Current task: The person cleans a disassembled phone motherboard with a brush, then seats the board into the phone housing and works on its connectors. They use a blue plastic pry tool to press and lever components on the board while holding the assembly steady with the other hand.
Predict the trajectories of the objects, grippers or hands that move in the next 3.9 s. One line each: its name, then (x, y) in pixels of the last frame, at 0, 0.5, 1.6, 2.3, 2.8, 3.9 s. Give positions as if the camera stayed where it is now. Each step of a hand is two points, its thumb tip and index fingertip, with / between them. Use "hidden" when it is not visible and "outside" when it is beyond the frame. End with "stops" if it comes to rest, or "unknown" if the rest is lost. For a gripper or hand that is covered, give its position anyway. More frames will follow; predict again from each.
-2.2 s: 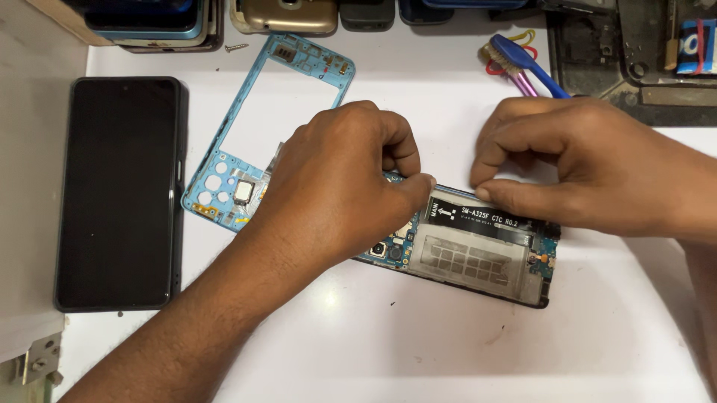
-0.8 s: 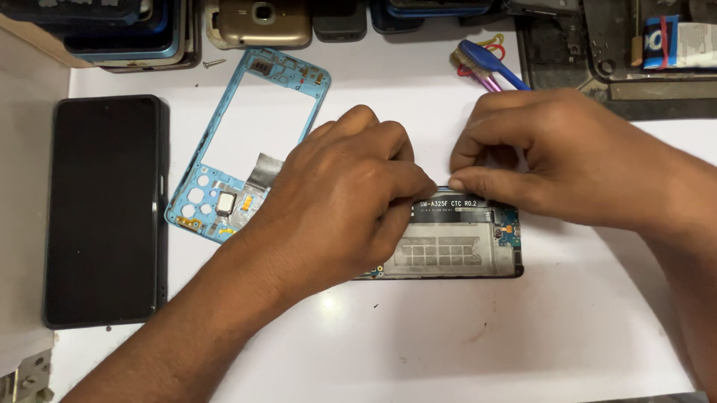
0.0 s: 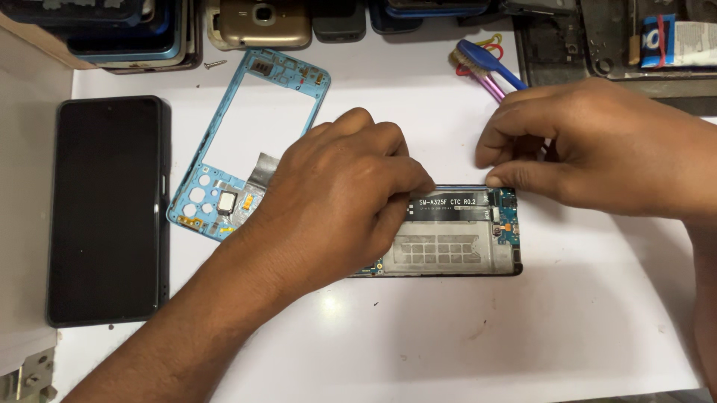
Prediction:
opened phone chassis with circuit boards: (414, 228) (394, 213) stops
left hand: (401, 193)/(419, 194) (375, 177)/(405, 171) (378, 181)/(402, 175) (377, 178)/(404, 173) (385, 166)/(388, 154) (389, 189)/(377, 171)
right hand: (488, 184)/(485, 156) (474, 164)/(459, 161) (477, 173)/(467, 161) (478, 170)/(470, 162) (466, 181)/(465, 164) (487, 189)/(461, 165)

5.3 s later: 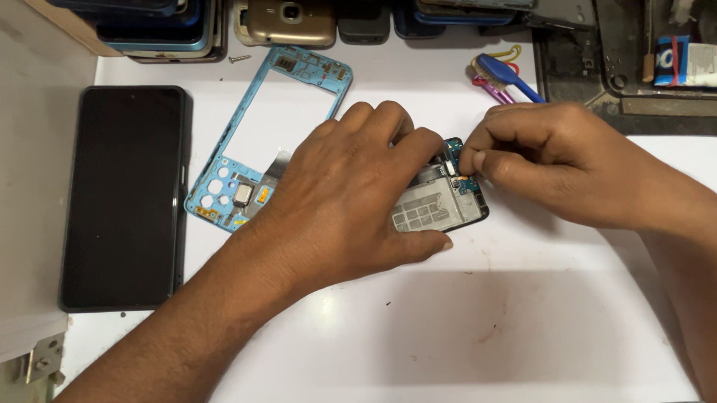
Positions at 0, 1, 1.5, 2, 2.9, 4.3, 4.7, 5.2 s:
opened phone chassis with circuit boards: (412, 204) (415, 206) (417, 201) (415, 201) (416, 204) (398, 200) (388, 203) (389, 204)
left hand: (435, 251)/(428, 157) (440, 248)/(443, 182) (432, 247)/(426, 163) (435, 248)/(428, 158) (432, 248)/(432, 161) (432, 214)/(423, 135) (363, 130)/(333, 142) (375, 167)/(382, 135)
right hand: (485, 162)/(469, 173) (483, 161)/(472, 176) (488, 134)/(481, 164) (485, 137)/(485, 172) (476, 144)/(468, 125) (479, 152)/(458, 136) (469, 151)/(454, 139) (478, 158)/(465, 135)

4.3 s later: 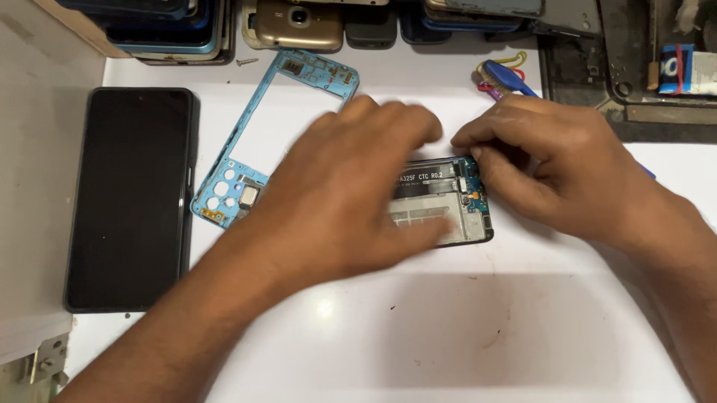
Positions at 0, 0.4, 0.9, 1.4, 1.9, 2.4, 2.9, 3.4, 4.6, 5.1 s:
opened phone chassis with circuit boards: (403, 205) (392, 207) (394, 208) (401, 211) (422, 207) (425, 209) (434, 210) (415, 231) (403, 234) (403, 236)
blue toothbrush: (522, 87) (522, 87) (522, 87) (522, 87) (522, 87) (522, 87) (522, 87) (551, 110) (583, 178) (572, 200)
left hand: (437, 219)/(430, 140) (369, 135)/(339, 146) (381, 172)/(387, 139) (408, 178)/(394, 140) (407, 197)/(402, 159) (415, 182)/(406, 147) (447, 260)/(464, 138) (423, 283)/(454, 160) (419, 287)/(429, 197) (424, 289)/(437, 199)
right hand: (484, 158)/(463, 141) (474, 157)/(459, 144) (483, 163)/(470, 141) (475, 169)/(465, 147) (474, 175)/(470, 149) (486, 150)/(474, 137) (488, 153)/(477, 140) (502, 114)/(520, 83) (487, 209)/(495, 189) (483, 250)/(486, 235)

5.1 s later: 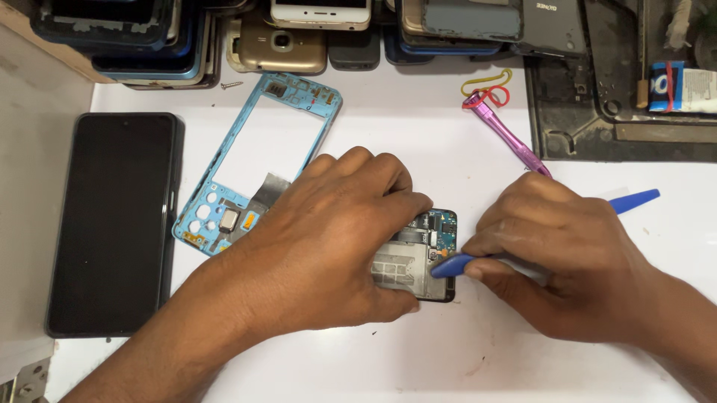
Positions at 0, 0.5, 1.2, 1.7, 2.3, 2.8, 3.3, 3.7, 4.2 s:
blue toothbrush: (543, 233) (543, 220) (556, 201) (559, 218) (566, 206) (551, 230) (545, 228) (545, 228) (563, 204)
left hand: (408, 312)/(421, 219) (404, 309)/(421, 219) (403, 309)/(419, 219) (401, 309)/(418, 217) (401, 306)/(415, 216) (404, 309)/(411, 217) (406, 304)/(417, 208) (402, 302)/(417, 207) (398, 301)/(414, 214)
right hand: (468, 272)/(471, 256) (462, 248)/(474, 229) (476, 215)/(490, 199) (480, 252)/(490, 237) (480, 233)/(492, 220) (473, 275)/(478, 260) (464, 269)/(470, 252) (463, 270)/(468, 248) (476, 224)/(484, 212)

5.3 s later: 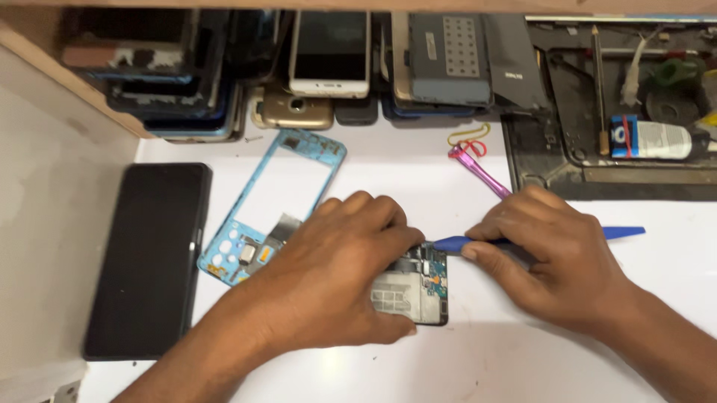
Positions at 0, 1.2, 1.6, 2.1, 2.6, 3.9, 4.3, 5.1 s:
opened phone chassis with circuit boards: (384, 283) (386, 284) (385, 285) (391, 284) (385, 287) (380, 269) (384, 288) (385, 263)
blue toothbrush: (536, 238) (541, 239) (533, 260) (554, 226) (565, 211) (564, 229) (573, 209) (557, 227)
left hand: (401, 333)/(414, 249) (399, 330)/(413, 247) (399, 335)/(409, 250) (416, 340)/(422, 241) (437, 369)/(442, 213) (431, 346)/(428, 196) (438, 373)/(443, 223) (436, 305)/(412, 204)
right hand: (469, 252)/(479, 241) (471, 249)/(483, 240) (465, 290)/(476, 277) (503, 220)/(504, 208) (526, 196)/(524, 184) (517, 239)/(532, 216) (522, 212)/(531, 194) (511, 239)/(524, 217)

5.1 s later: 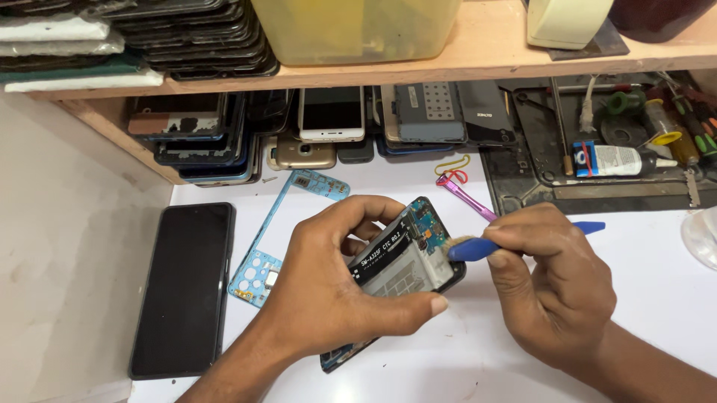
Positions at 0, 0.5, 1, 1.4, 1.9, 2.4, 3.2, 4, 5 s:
opened phone chassis with circuit boards: (388, 278) (391, 285) (395, 316) (389, 311) (382, 307) (388, 312) (367, 291) (386, 277) (349, 220)
blue toothbrush: (527, 240) (517, 234) (508, 234) (489, 254) (475, 277) (491, 246) (458, 303) (488, 242) (467, 272)
left hand: (431, 309)/(407, 228) (439, 292)/(399, 218) (403, 228)/(420, 255) (390, 219)/(405, 239) (383, 215)/(394, 235) (395, 219)/(406, 243) (361, 196)/(381, 226) (358, 200)/(362, 207) (279, 165)/(311, 163)
right hand: (491, 252)/(499, 233) (485, 243)/(489, 224) (474, 242)/(477, 226) (451, 270)/(456, 257) (434, 301)/(435, 289) (457, 258)/(461, 245) (423, 341)/(417, 330) (453, 256)/(451, 243) (437, 288)/(443, 277)

